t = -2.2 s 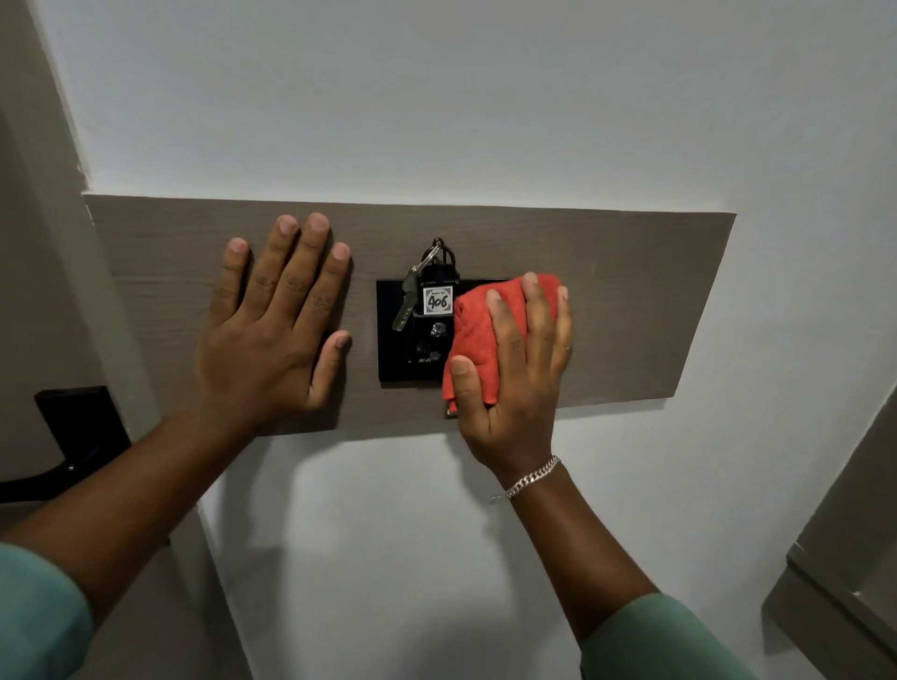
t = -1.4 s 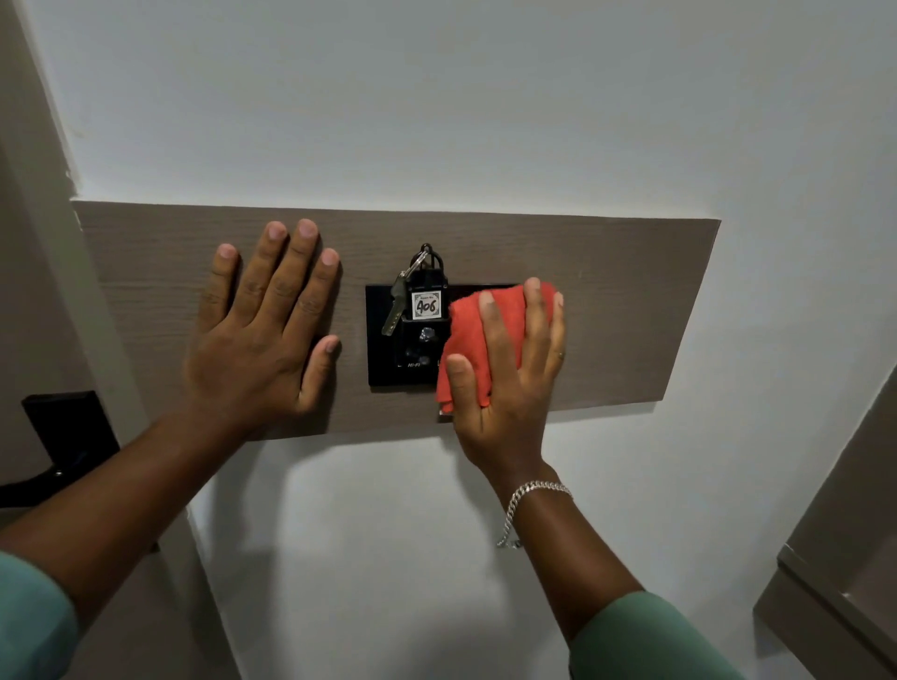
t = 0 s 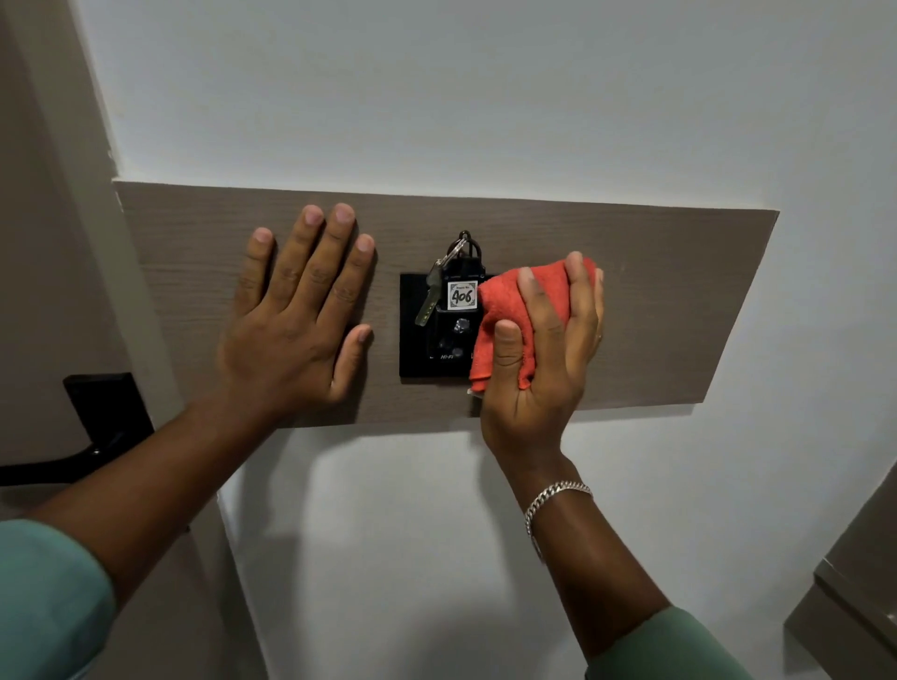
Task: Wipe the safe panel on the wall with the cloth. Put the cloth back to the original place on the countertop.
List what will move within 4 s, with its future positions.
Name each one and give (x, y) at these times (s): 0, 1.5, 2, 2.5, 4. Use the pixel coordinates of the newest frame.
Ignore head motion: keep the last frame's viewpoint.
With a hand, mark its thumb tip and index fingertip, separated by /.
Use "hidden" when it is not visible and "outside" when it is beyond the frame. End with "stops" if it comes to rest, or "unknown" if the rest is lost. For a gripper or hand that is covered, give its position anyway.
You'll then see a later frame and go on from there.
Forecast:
red cloth: (530, 322) (518, 341) (495, 348) (505, 404) outside
left hand: (364, 314)/(357, 228) (361, 315)/(353, 229) (361, 315)/(349, 227) (504, 411)/(491, 389) outside
right hand: (512, 317)/(526, 274) (489, 335)/(511, 292) (457, 358)/(488, 299) (491, 436)/(541, 344) outside

